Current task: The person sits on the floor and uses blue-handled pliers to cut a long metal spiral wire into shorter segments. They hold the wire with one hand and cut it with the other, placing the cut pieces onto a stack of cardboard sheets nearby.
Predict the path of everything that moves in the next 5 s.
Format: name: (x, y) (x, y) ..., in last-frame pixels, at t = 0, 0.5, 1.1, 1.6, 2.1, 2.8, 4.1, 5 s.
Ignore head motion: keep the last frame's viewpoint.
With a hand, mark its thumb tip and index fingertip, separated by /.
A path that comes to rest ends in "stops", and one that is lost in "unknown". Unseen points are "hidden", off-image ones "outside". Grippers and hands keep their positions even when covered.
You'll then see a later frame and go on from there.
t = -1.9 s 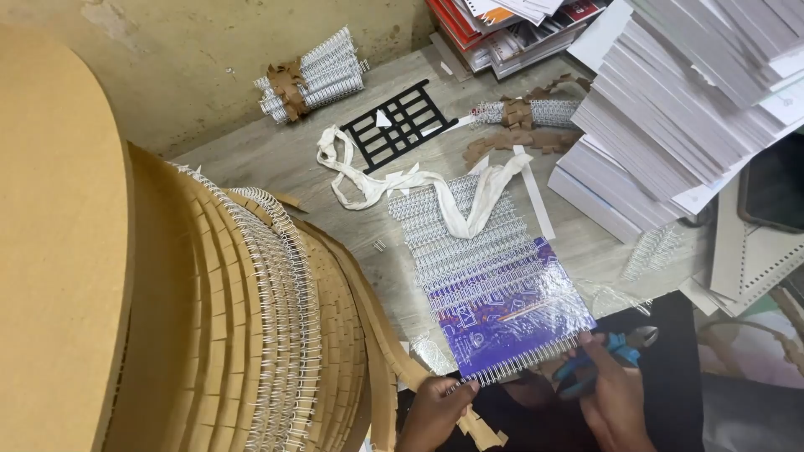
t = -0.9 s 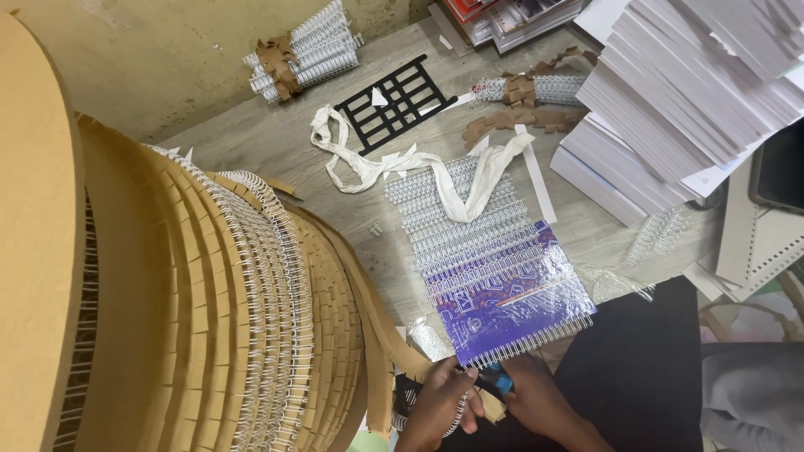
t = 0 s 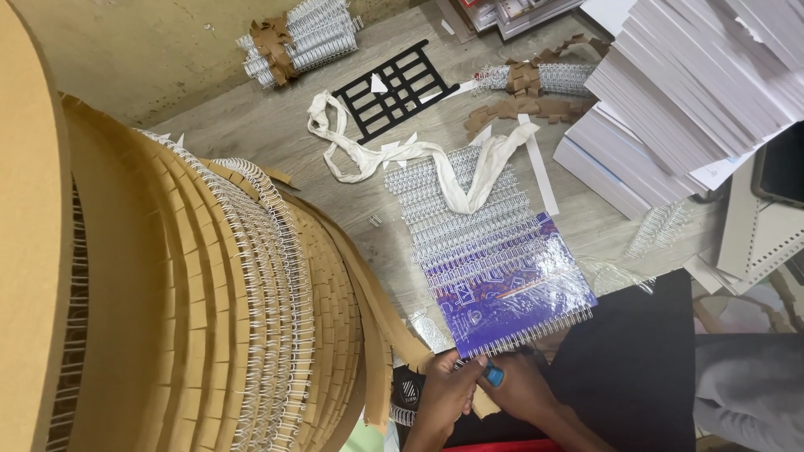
blue-handled pliers: (492, 374) (593, 334) (597, 321) (561, 298) (547, 355) (614, 319) (497, 374) (595, 337)
long spiral binding wire: (467, 368) (465, 388) (440, 341) (429, 332) (498, 363) (467, 363) (471, 382) (467, 396)
short spiral wire segment: hidden (534, 332) (512, 302) (498, 283) stops
left hand: (484, 358)/(463, 348) (476, 344)/(471, 367) (465, 325)/(463, 307) (453, 313)/(455, 295) (492, 378)/(498, 384) (464, 379)/(473, 385) (487, 361)/(495, 366) (474, 346)/(477, 363)
right hand: (482, 371)/(493, 389) (569, 321)/(564, 333) (587, 303)/(556, 301) (539, 289)/(522, 281) (513, 356)/(516, 361) (582, 316)/(587, 318) (483, 375)/(494, 390) (566, 320)/(564, 331)

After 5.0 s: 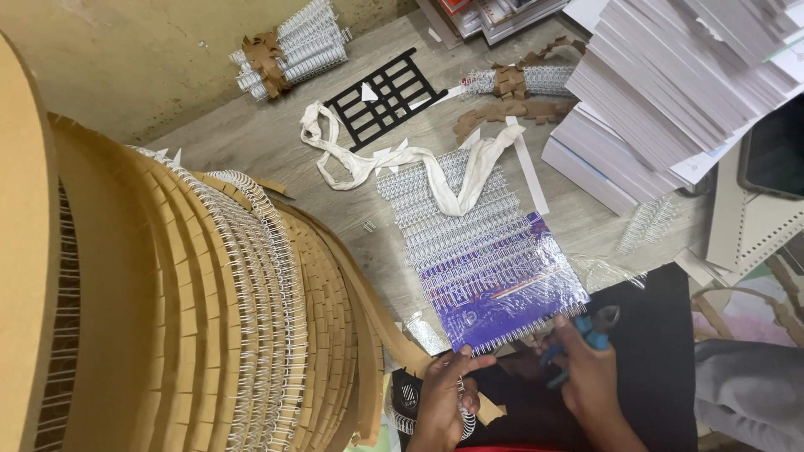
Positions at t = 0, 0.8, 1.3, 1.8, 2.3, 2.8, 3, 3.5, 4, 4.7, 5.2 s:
blue-handled pliers: (587, 333) (563, 304) (531, 365) (612, 318) (599, 323) (594, 327) (551, 355) (491, 372) (489, 374) (610, 325) (562, 309)
long spiral binding wire: (462, 395) (426, 342) (496, 370) (456, 383) (464, 354) (474, 355) (467, 362) (463, 377) (466, 380) (461, 403) (451, 379)
short spiral wire segment: (528, 330) (496, 291) (495, 289) (495, 289) (495, 289) (495, 289) (495, 289) (495, 289) (495, 289) (495, 289) hidden
short spiral wire segment: hidden hidden hidden hidden hidden hidden hidden hidden hidden (523, 344) (501, 295)
left hand: (467, 346)/(471, 362) (453, 318)/(427, 290) (507, 383)/(513, 371) (451, 413)/(452, 415) (456, 357)/(461, 387) (469, 354)/(444, 390) (471, 358)/(458, 404) (465, 355)/(455, 349) (481, 358)/(484, 365) (482, 362)/(488, 348) (454, 323)/(446, 298)
right hand: (558, 317)/(557, 328) (548, 286)/(523, 282) (499, 376)/(504, 366) (578, 311)/(588, 306) (567, 311)/(579, 321) (569, 311)/(565, 320) (528, 348)/(532, 349) (479, 375)/(485, 388) (477, 372)/(482, 393) (585, 308)/(577, 313) (541, 299)/(523, 286)

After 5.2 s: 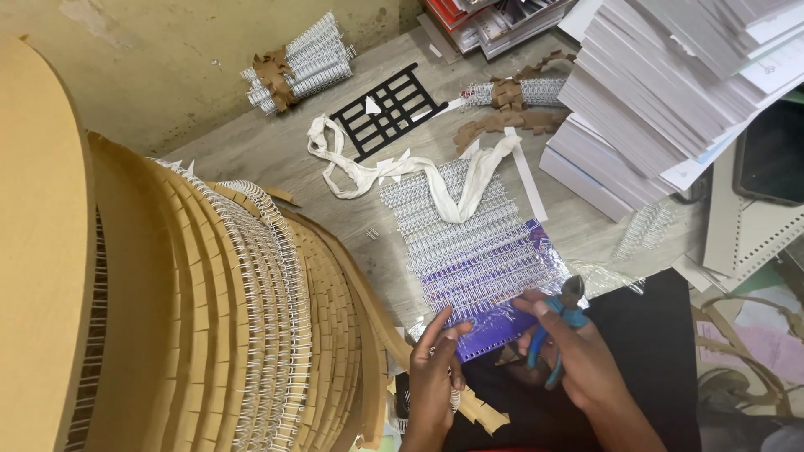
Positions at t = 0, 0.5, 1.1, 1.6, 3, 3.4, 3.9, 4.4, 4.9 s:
blue-handled pliers: (560, 315) (569, 346) (605, 331) (611, 328) (492, 379) (490, 382) (599, 332) (594, 329) (558, 326)
long spiral binding wire: (451, 383) (506, 365) (501, 409) (464, 384) (461, 387) (459, 376) (461, 400) (443, 373) (443, 367)
short spiral wire segment: hidden hidden hidden hidden hidden hidden (523, 338) (508, 323) (500, 306)
left hand: (454, 328)/(447, 304) (497, 387)/(491, 356) (494, 443)/(498, 443) (462, 401)/(469, 402) (464, 360)/(456, 352) (479, 362)/(480, 380) (467, 351)/(477, 358) (455, 347)/(454, 320) (455, 336)/(472, 330)
right hand: (539, 305)/(522, 293) (537, 347)/(538, 347) (571, 322)/(575, 320) (577, 318)/(586, 314) (494, 383)/(503, 391) (476, 379)/(484, 396) (573, 313)/(576, 319) (569, 314)/(553, 312) (532, 324)/(523, 318)

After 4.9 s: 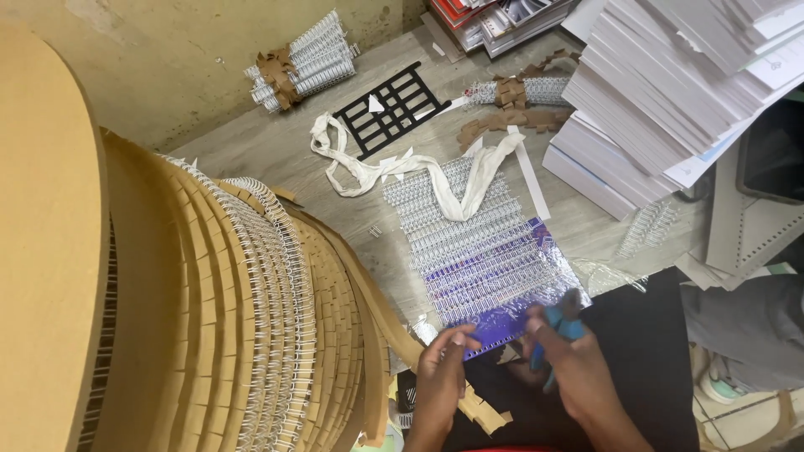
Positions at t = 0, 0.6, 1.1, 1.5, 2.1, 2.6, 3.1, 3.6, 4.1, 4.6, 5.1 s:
blue-handled pliers: (560, 324) (608, 325) (606, 323) (566, 358) (495, 378) (491, 381) (605, 323) (589, 322) (520, 377) (538, 372) (611, 328)
long spiral binding wire: (446, 364) (480, 394) (466, 363) (472, 362) (463, 390) (467, 385) (471, 401) (446, 376) (486, 376) (512, 373) (496, 397)
short spiral wire segment: hidden hidden hidden hidden hidden hidden (528, 341) (510, 312) stops
left hand: (459, 333)/(475, 327) (484, 426)/(486, 419) (453, 359)/(459, 394) (467, 360)/(444, 393) (469, 363)/(479, 364) (483, 360)/(478, 383) (484, 359)/(488, 362) (457, 336)/(447, 309) (492, 363)/(515, 355) (506, 377)/(516, 391) (480, 398)/(477, 423)
right hand: (534, 321)/(525, 315) (576, 315)/(583, 326) (573, 315)/(583, 313) (544, 350)/(542, 348) (496, 385)/(496, 385) (482, 382)/(492, 398) (577, 308)/(579, 315) (568, 307)/(545, 306) (497, 390)/(499, 395) (508, 386)/(504, 374) (577, 323)/(579, 315)

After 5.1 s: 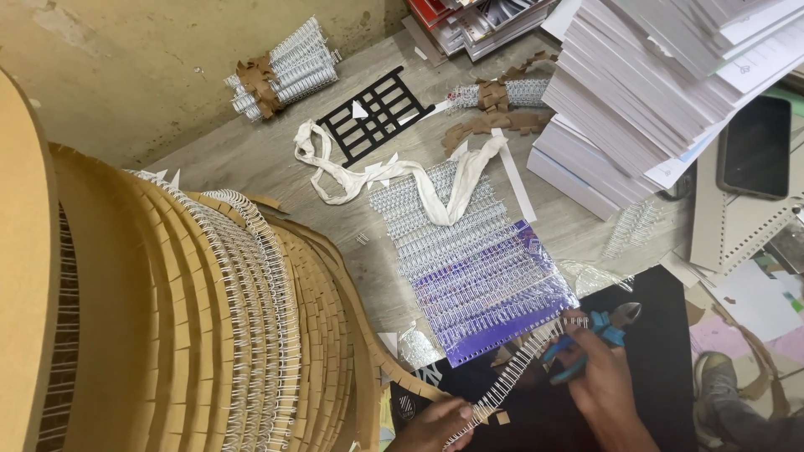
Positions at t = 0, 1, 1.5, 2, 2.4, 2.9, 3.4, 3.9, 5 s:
blue-handled pliers: (602, 328) (591, 323) (499, 380) (487, 378) (488, 379) (488, 382) (543, 365) (602, 329) (560, 346)
long spiral binding wire: (489, 402) (458, 369) (453, 399) (452, 395) (458, 397) (461, 402) (460, 399) (460, 421) (454, 374)
left hand: (473, 403)/(470, 429) (461, 367)/(449, 406) (462, 369)/(459, 419) (456, 365)/(461, 418) (461, 363)/(478, 364) (476, 361)/(481, 373) (470, 356)/(460, 354) (468, 368)/(479, 369) (475, 357)/(467, 328)
right hand: (568, 324)/(570, 316) (557, 318)/(573, 326) (502, 387)/(489, 376) (479, 386)/(485, 387) (474, 386)/(488, 394) (474, 380)/(483, 399) (516, 364)/(519, 363) (571, 320)/(574, 326) (535, 342)/(529, 324)

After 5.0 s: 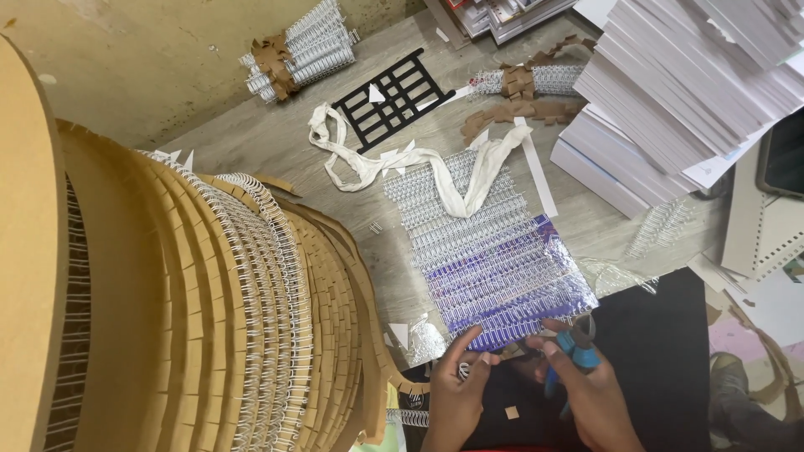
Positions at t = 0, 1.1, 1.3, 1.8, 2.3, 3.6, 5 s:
blue-handled pliers: (575, 348) (582, 335) (565, 327) (530, 287) (527, 385) (629, 326) (515, 381)
long spiral binding wire: (464, 370) (451, 377) (452, 375) (447, 353) (481, 389) (464, 378) (460, 400)
short spiral wire segment: (528, 324) (521, 323) (517, 321) (499, 293) stops
left hand: (486, 355)/(478, 325) (473, 358)/(476, 338) (474, 358)/(473, 335) (465, 335)/(464, 313) (501, 383)/(519, 362) (458, 398)/(445, 408) (475, 357)/(482, 376)
right hand: (549, 342)/(543, 323) (559, 333)/(545, 335) (539, 333)/(536, 334) (513, 298)/(507, 297) (500, 398)/(503, 391) (591, 315)/(600, 315) (507, 384)/(501, 369)

